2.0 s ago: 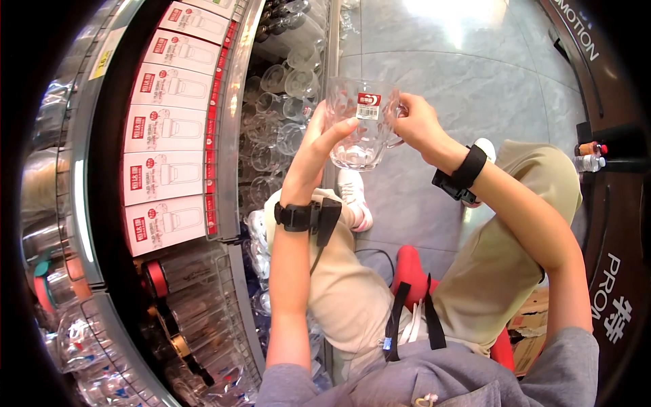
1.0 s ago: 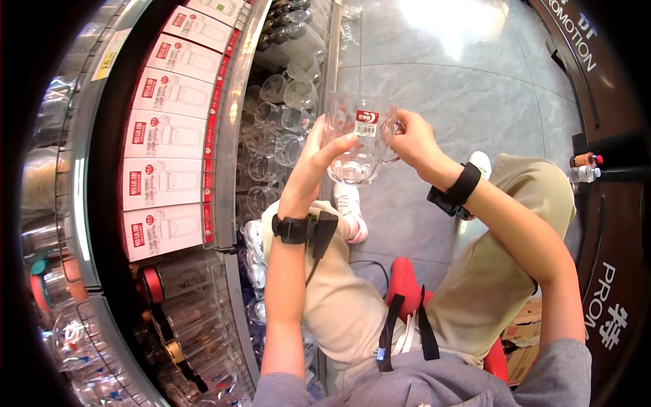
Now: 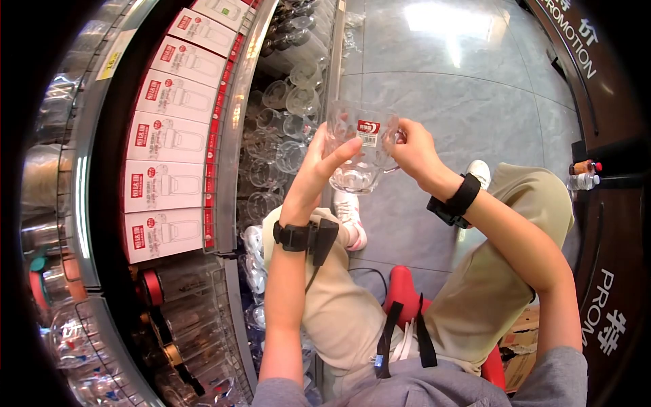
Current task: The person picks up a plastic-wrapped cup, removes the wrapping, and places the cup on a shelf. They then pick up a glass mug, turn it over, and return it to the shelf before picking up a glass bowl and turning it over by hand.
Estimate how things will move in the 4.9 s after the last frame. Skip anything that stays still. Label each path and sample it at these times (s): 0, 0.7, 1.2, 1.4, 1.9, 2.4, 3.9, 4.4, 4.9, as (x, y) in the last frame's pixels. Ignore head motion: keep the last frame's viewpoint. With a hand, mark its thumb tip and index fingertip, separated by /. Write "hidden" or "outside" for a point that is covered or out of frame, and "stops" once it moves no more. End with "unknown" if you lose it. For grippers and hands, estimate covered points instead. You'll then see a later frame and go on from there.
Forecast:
small clear glass mug with red label: (360, 148) (356, 147) (353, 146) (353, 147) (354, 149) (349, 157) (385, 149) (395, 145) (386, 144)
left hand: (361, 145)/(351, 119) (370, 193)/(338, 108) (365, 195)/(340, 114) (365, 197)/(343, 115) (361, 200)/(344, 116) (358, 192)/(338, 115) (366, 123)/(385, 149) (407, 168)/(374, 131) (383, 139)/(384, 126)
right hand: (381, 139)/(389, 133) (384, 138)/(390, 126) (389, 143)/(388, 131) (390, 143)/(388, 133) (379, 146)/(383, 134) (389, 148)/(394, 139) (420, 110)/(418, 104) (430, 89)/(430, 92) (394, 108)/(416, 130)

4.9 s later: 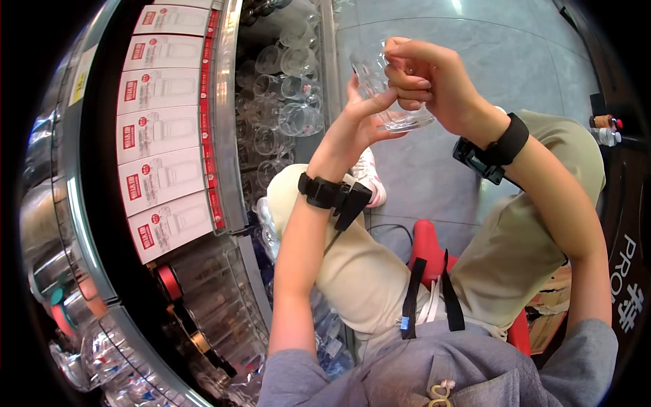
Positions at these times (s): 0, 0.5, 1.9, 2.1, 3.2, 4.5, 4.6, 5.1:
small clear glass mug with red label: (390, 92) (346, 80) (381, 133) (372, 122) (369, 106) (280, 171) (280, 169) (288, 168)
left hand: (386, 86)/(386, 72) (280, 73)/(342, 56) (363, 82)/(397, 94) (351, 80)/(382, 87) (348, 108)/(353, 85) (403, 117)/(401, 113) (402, 112)/(403, 107) (424, 110)/(419, 95)
right hand: (392, 49)/(423, 72) (382, 165)/(391, 155) (390, 217)/(385, 211) (380, 216)/(377, 209) (354, 116)/(358, 113) (295, 164)/(304, 160) (295, 162)/(303, 159) (306, 158)/(314, 154)

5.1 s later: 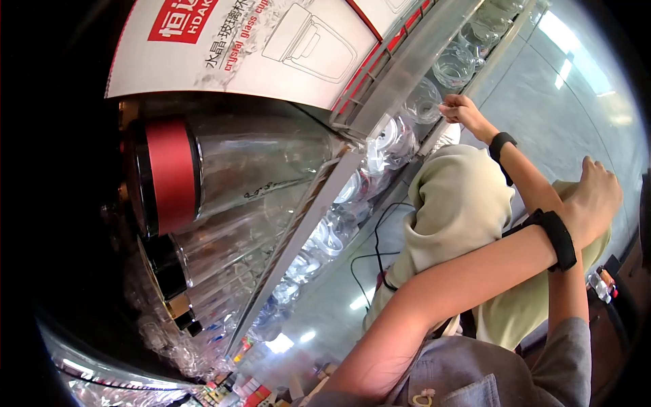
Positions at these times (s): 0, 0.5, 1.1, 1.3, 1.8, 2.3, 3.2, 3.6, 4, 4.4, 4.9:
large dimpled glass mug with red label: (454, 66) (454, 66) (454, 66) (454, 66) (454, 66) (454, 66) (454, 66) (450, 64) (471, 58) (580, 153) (630, 173)
left hand: (593, 210)/(599, 199) (592, 209)/(597, 198) (583, 210)/(590, 195) (580, 210)/(587, 190) (584, 212)/(590, 198) (586, 207)/(588, 197) (563, 186)/(565, 162) (569, 193)/(568, 189) (593, 192)/(593, 182) (579, 59)/(569, 55) unknown
right hand: (438, 106)/(449, 111) (448, 104)/(449, 95) (461, 105)/(445, 86) (456, 103)/(440, 85) (468, 108)/(451, 87) (482, 83)/(483, 56) (466, 74)/(472, 70) (465, 80)/(473, 79) (494, 79)/(496, 83) (611, 164)/(605, 182) unknown

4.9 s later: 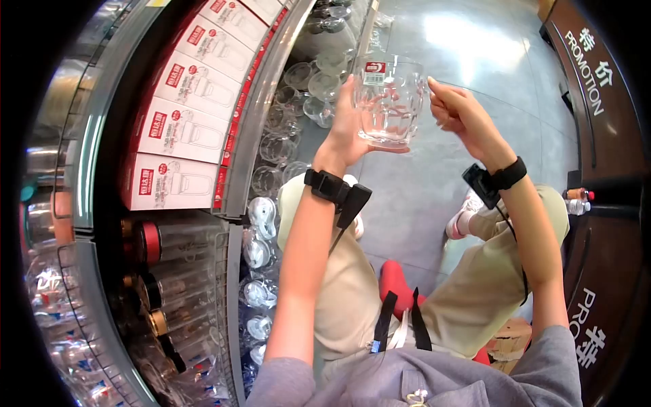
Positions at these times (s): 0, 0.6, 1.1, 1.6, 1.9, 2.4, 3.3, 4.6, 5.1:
large dimpled glass mug with red label: (389, 102) (402, 112) (404, 114) (406, 118) (402, 119) (393, 116) (412, 119) (424, 124) (425, 123)
left hand: (350, 75)/(396, 91) (363, 88)/(400, 102) (368, 93)/(398, 109) (370, 95)/(400, 114) (365, 95)/(394, 113) (352, 99)/(386, 111) (373, 115)/(403, 123) (416, 110)/(424, 125) (435, 154)/(402, 106)
right hand: (433, 82)/(448, 107) (438, 93)/(455, 113) (437, 109)/(453, 125) (435, 116)/(451, 132) (434, 113)/(446, 128) (426, 101)/(444, 123) (444, 102)/(446, 115) (454, 116)/(449, 124) (448, 127)/(448, 130)

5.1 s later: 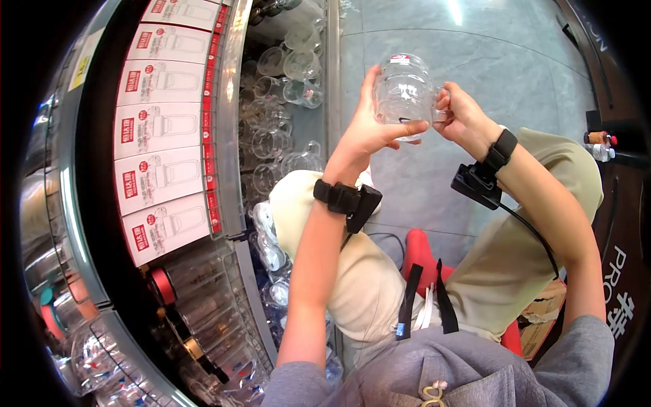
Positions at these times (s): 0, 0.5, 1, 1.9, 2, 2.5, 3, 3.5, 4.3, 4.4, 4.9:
large dimpled glass mug with red label: (405, 95) (406, 98) (409, 96) (372, 82) (364, 84) (326, 84) (333, 129) (359, 126) (365, 104) (364, 101) (371, 86)
left hand: (427, 129)/(379, 73) (410, 141)/(376, 77) (418, 106)/(378, 77) (327, 81)/(367, 76) (318, 83)/(358, 73) (311, 77)/(354, 65) (302, 80)/(347, 72) (319, 86)/(353, 81) (328, 89)/(363, 93) (325, 87)/(363, 91) (338, 85)/(370, 93)
right hand: (442, 84)/(442, 90) (442, 86)/(446, 91) (447, 81)/(448, 89) (415, 55)/(423, 80) (409, 60)/(420, 87) (385, 137)/(405, 134) (394, 189)/(378, 175) (395, 195)/(388, 186) (405, 163)/(392, 167) (405, 156)/(392, 161) (409, 65)/(422, 83)

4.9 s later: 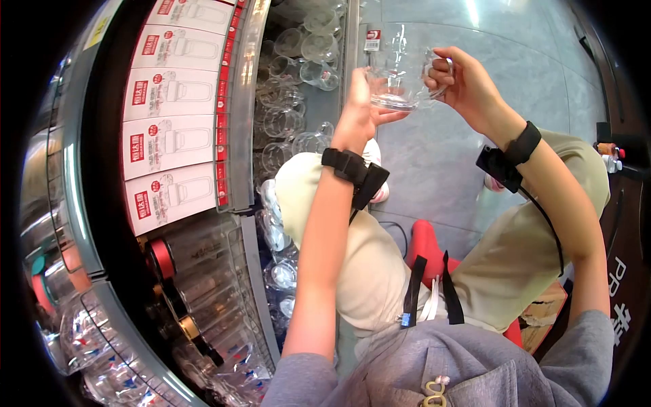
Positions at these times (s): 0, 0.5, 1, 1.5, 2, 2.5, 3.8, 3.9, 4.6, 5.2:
large dimpled glass mug with red label: (397, 67) (409, 77) (397, 97) (414, 122) (420, 121) (428, 115) (422, 112) (423, 112) (403, 110) (426, 115)
left hand: (363, 63)/(392, 76) (395, 54)/(404, 60) (395, 70)/(384, 54) (424, 89)/(404, 87) (417, 78)/(403, 86) (413, 74)/(407, 85) (395, 64)/(404, 77) (397, 65)/(406, 78) (378, 61)/(386, 74) (401, 88)/(419, 127)
right hand: (437, 50)/(449, 68) (455, 68)/(472, 83) (441, 96)/(457, 112) (423, 128)/(426, 133) (419, 116)/(411, 123) (421, 124)/(431, 133) (423, 118)/(438, 126) (423, 119)/(440, 126) (433, 86)/(444, 94) (417, 66)/(427, 78)

